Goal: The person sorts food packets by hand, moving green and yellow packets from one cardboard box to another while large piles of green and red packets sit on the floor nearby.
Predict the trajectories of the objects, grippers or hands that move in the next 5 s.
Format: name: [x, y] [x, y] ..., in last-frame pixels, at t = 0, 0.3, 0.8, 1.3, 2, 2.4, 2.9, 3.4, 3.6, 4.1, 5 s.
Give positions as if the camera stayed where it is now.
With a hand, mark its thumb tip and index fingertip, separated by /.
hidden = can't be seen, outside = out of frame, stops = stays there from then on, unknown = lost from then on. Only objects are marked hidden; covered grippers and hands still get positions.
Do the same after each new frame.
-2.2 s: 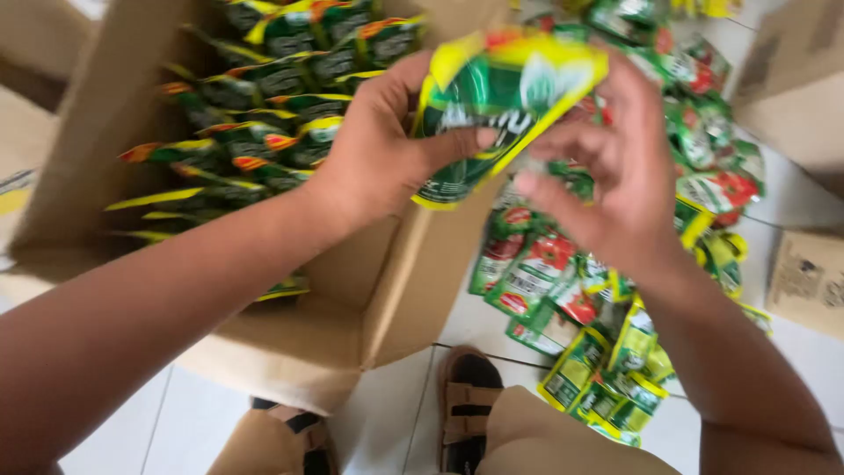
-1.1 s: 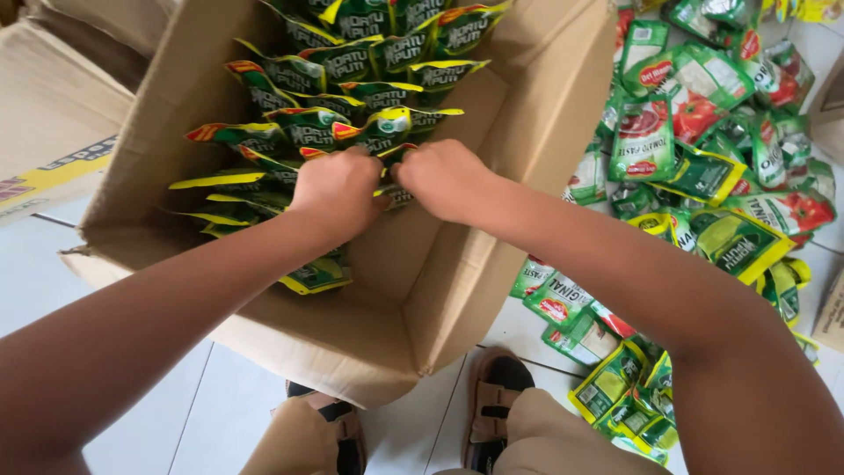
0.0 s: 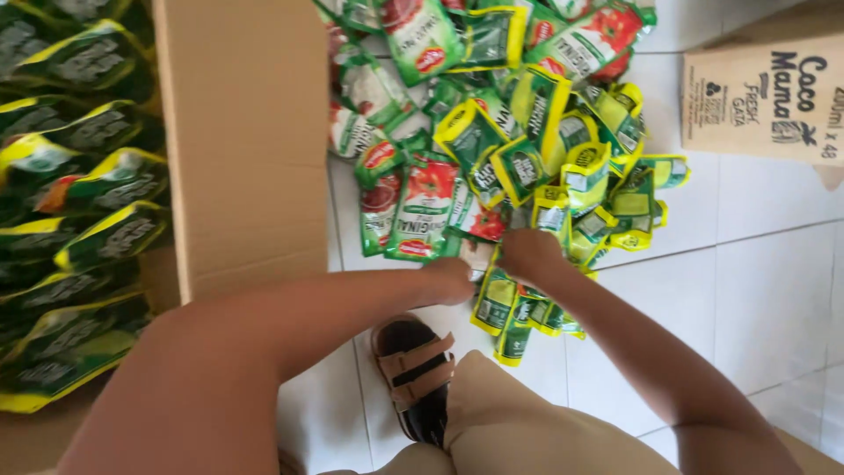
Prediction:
green and yellow Datu Puti pouch: [496, 297] [493, 298] [474, 269] [412, 208] outside [86, 308] [95, 301] hidden hidden hidden hidden
left hand: [470, 291]/[464, 282] [472, 281]/[476, 265] [485, 274]/[503, 237] [425, 204]/[397, 207] outside [85, 309]/[89, 311] [71, 329]/[68, 323] [74, 327]/[13, 308] [214, 307]/[215, 290] [484, 283]/[495, 277] [490, 278]/[477, 265]
right hand: [502, 267]/[514, 259] [485, 267]/[508, 253] [499, 286]/[508, 275] [467, 220]/[454, 181] [22, 330]/[27, 304] [158, 264]/[168, 261] [159, 263]/[168, 263] [133, 290]/[124, 265] [314, 253]/[317, 229] [517, 280]/[538, 281] [538, 277]/[522, 240]

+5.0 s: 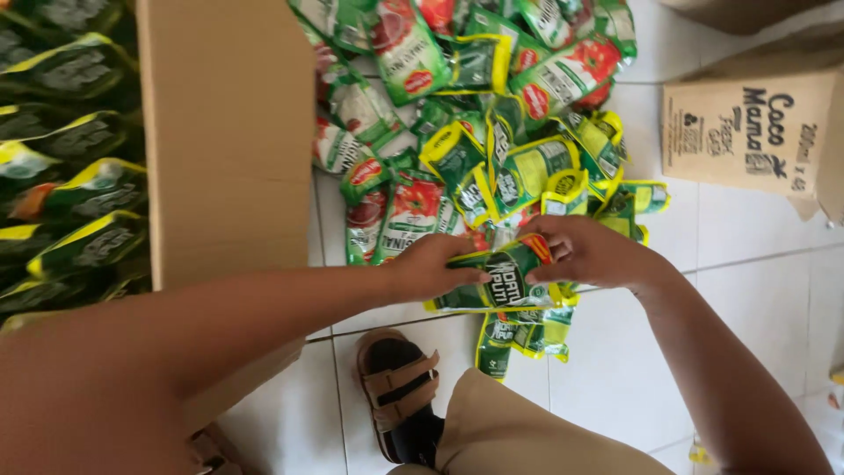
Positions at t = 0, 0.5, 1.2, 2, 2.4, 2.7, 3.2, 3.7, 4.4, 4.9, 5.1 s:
green and yellow Datu Puti pouch: [498, 277] [327, 281] [0, 472] [151, 370] [87, 382] stops
green and yellow Datu Puti pouch: hidden hidden hidden hidden hidden hidden [492, 305] [441, 281] [204, 198] outside outside
left hand: [486, 282]/[474, 271] [275, 303]/[289, 278] outside [85, 405]/[90, 409] [76, 389]/[58, 383] [357, 328]/[361, 311] [463, 334]/[467, 313] [452, 293]/[452, 251] [142, 241]/[192, 230] outside outside
right hand: [532, 281]/[516, 247] [381, 264]/[360, 252] [36, 457]/[24, 444] [201, 372]/[207, 365] [136, 326]/[119, 287] [443, 284]/[450, 283] [501, 319]/[497, 313] [452, 264]/[458, 254] [284, 165]/[298, 164] outside outside

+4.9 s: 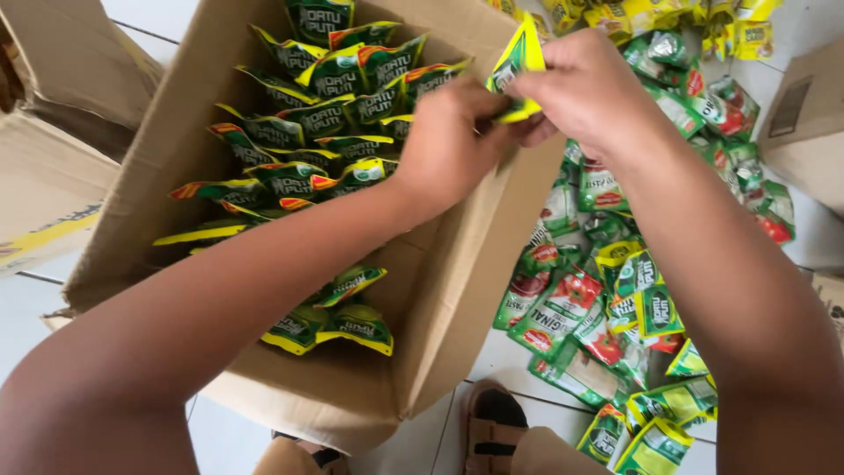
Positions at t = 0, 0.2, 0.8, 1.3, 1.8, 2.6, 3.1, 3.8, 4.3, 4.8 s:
green and yellow Datu Puti pouch: [517, 73] [491, 115] [482, 111] [481, 134] [468, 128] [465, 108] stops
green and yellow Datu Puti pouch: [653, 281] [653, 281] [653, 281] [653, 281] [653, 281] [653, 281] [627, 273] [655, 235] [479, 131] [439, 138]
left hand: [517, 127]/[503, 115] [486, 117]/[472, 73] [482, 127]/[480, 86] [486, 125]/[494, 110] [453, 115]/[457, 112] [618, 296]/[606, 286] [592, 304]/[585, 302] [643, 208]/[625, 204] [447, 76]/[441, 76] [417, 122]/[420, 116]
right hand: [501, 76]/[496, 88] [512, 115]/[496, 109] [494, 109]/[501, 92] [503, 117]/[504, 115] [493, 103]/[494, 106] [643, 313]/[647, 298] [646, 295]/[639, 258] [689, 229]/[695, 220] [516, 114]/[532, 101] [462, 117]/[465, 122]

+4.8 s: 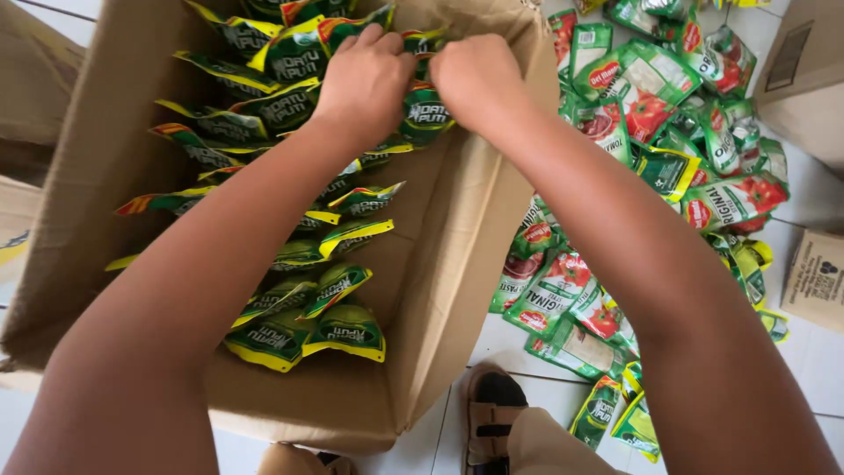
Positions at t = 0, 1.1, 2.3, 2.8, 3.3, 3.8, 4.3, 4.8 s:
green and yellow Datu Puti pouch: [425, 106] [462, 128] stops
green and yellow Datu Puti pouch: hidden [627, 255] [654, 216] [499, 125] [464, 150] [434, 149] [485, 166] [475, 169]
left hand: [397, 90]/[400, 82] [592, 280]/[588, 280] [645, 212]/[646, 203] [507, 115]/[482, 103] [461, 146]/[435, 111] [418, 142]/[421, 135] [474, 166]/[474, 130] [602, 305]/[599, 303]
right hand: [449, 77]/[452, 83] [630, 257]/[640, 251] [679, 247]/[673, 231] [550, 94]/[561, 86] [486, 127]/[499, 122] [458, 134]/[458, 134] [538, 150]/[524, 131] [654, 288]/[636, 263]

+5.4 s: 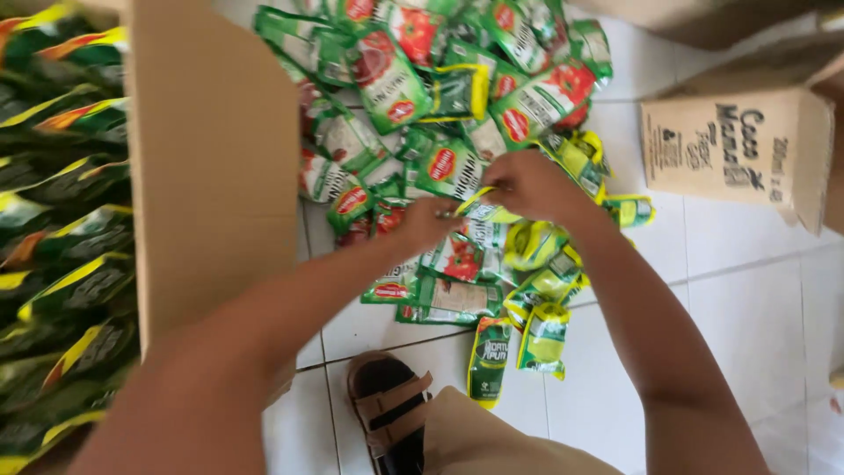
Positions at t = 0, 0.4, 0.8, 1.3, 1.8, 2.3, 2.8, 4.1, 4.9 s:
green and yellow Datu Puti pouch: [485, 207] [366, 143] outside outside [45, 224] [127, 219] hidden hidden hidden
green and yellow Datu Puti pouch: hidden [519, 251] [519, 251] [519, 251] [519, 251] [519, 251] [519, 251] [446, 184] [65, 303]
left hand: [468, 223]/[464, 216] [361, 149]/[366, 143] outside outside [69, 230]/[17, 142] [123, 200]/[107, 189] [256, 207]/[230, 182] [423, 162]/[422, 150] [29, 282]/[28, 281]
right hand: [487, 204]/[488, 192] [416, 116]/[421, 105] outside outside [97, 190]/[107, 181] [159, 185]/[161, 183] [390, 199]/[395, 187] [487, 220]/[496, 179] [120, 258]/[121, 234]

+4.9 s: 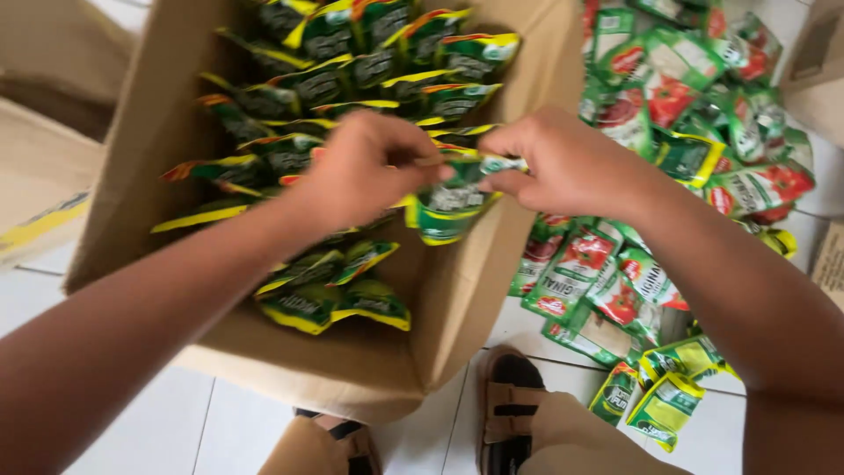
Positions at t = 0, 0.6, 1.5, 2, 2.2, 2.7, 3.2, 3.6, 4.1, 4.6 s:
green and yellow Datu Puti pouch: [452, 198] [438, 176] [457, 159] stops
green and yellow Datu Puti pouch: [613, 393] [613, 393] [613, 393] [597, 387] [619, 373] [734, 265] [474, 222] [431, 233] [422, 226] hidden
left hand: [445, 176]/[434, 175] [410, 203]/[414, 196] [598, 342]/[602, 335] [594, 369]/[586, 359] [608, 369]/[599, 357] [722, 257]/[699, 255] [469, 202]/[464, 195] [417, 245]/[418, 239] [399, 236]/[387, 225] [625, 322]/[624, 319]
right hand: [486, 184]/[487, 168] [456, 186]/[459, 188] [618, 361]/[619, 354] [622, 374]/[623, 366] [643, 375]/[643, 365] [701, 290]/[703, 263] [503, 224]/[489, 198] [458, 243]/[457, 232] [443, 226]/[441, 223] [648, 309]/[645, 298]

